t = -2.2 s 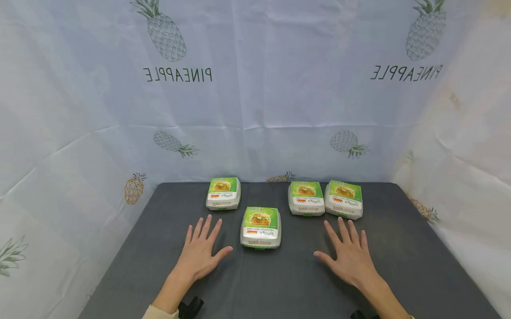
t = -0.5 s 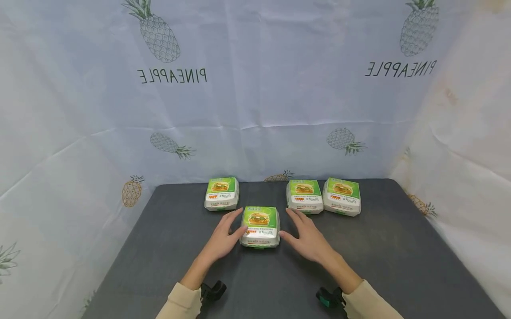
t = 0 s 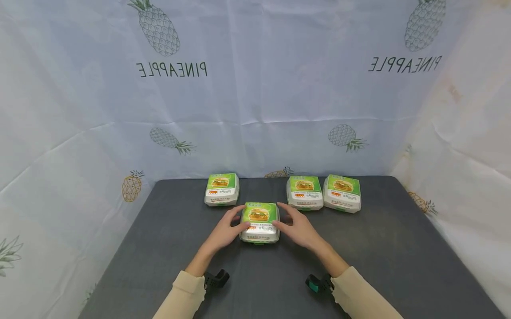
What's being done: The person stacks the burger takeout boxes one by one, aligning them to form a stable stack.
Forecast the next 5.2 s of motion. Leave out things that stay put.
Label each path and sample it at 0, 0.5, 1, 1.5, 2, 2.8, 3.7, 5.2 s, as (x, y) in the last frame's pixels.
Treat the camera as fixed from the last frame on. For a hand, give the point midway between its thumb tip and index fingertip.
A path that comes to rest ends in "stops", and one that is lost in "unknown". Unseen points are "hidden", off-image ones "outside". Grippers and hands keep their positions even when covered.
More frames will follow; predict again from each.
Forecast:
green and white burger box: (259, 222) (260, 223) (263, 223) (272, 228) (281, 238) (285, 242) stops
left hand: (247, 216) (249, 217) (251, 217) (261, 222) (270, 232) (273, 236) stops
right hand: (275, 214) (272, 216) (276, 216) (286, 222) (295, 231) (298, 236) (328, 212) (353, 189)

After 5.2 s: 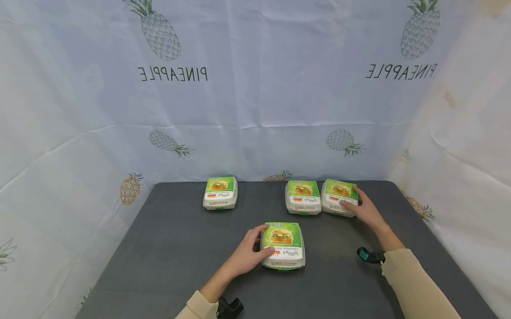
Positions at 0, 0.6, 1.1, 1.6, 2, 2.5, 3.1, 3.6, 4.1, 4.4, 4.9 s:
green and white burger box: (339, 198) (344, 198) (346, 197) (348, 196) (350, 193) (346, 193) (337, 195) (325, 200) (311, 211) (306, 217) (302, 222)
right hand: (351, 193) (356, 195) (358, 194) (361, 192) (364, 189) (361, 190) (352, 191) (339, 197) (324, 208) (318, 213) (315, 217)

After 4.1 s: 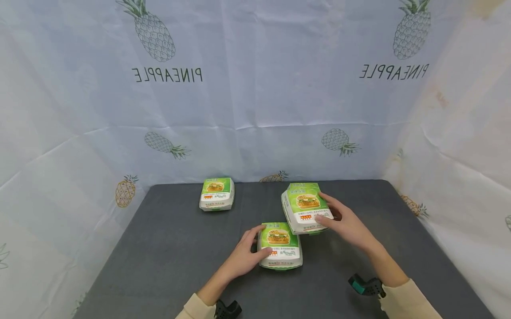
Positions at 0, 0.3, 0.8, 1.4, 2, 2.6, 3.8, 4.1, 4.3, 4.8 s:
green and white burger box: (307, 211) (302, 217) (299, 222) (296, 223) (288, 225) (282, 231) stops
left hand: (268, 239) (268, 239) (269, 238) (280, 227) (275, 226) (268, 231) stops
right hand: (320, 207) (314, 213) (311, 217) (310, 220) (304, 225) (298, 232) (306, 222) (313, 209) (317, 201) (318, 195)

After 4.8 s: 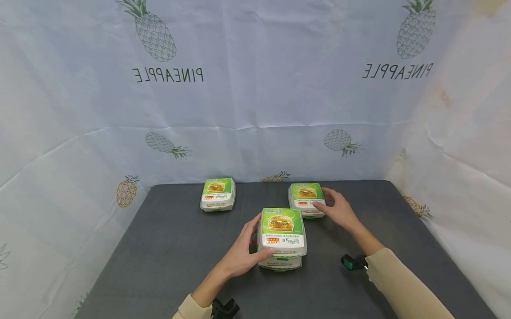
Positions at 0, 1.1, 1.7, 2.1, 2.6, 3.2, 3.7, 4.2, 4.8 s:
green and white burger box: (307, 200) (309, 200) (316, 193) (319, 188) (318, 187) (310, 197) (305, 204) stops
left hand: (267, 232) (267, 232) (267, 233) (267, 232) (267, 232) (266, 232) (267, 232) (263, 224) (287, 209)
right hand: (320, 196) (321, 197) (329, 190) (334, 186) (336, 185) (327, 195) (321, 203) stops

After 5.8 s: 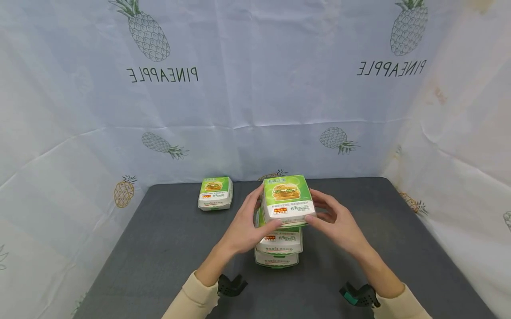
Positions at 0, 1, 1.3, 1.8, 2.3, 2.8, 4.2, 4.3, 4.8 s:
green and white burger box: (287, 201) (278, 210) stops
left hand: (272, 204) (261, 212) (262, 214) (257, 213) (236, 201) (222, 198) (210, 193) stops
right hand: (310, 206) (300, 216) stops

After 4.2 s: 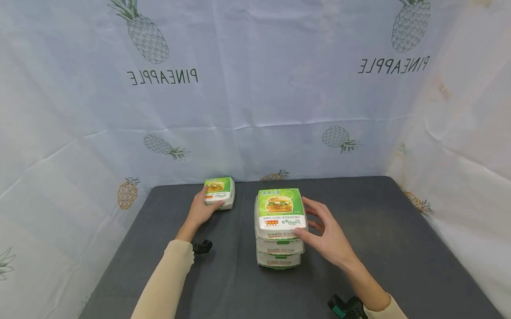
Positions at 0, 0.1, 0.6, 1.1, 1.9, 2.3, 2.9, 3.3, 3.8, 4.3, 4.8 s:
green and white burger box: (218, 193) (218, 193) (221, 194) (224, 189) (230, 177) (236, 171) (249, 170) (260, 176) (263, 184) stops
left hand: (212, 194) (211, 194) (214, 194) (218, 188) (223, 176) (228, 170) (241, 170) (251, 177) (256, 184) stops

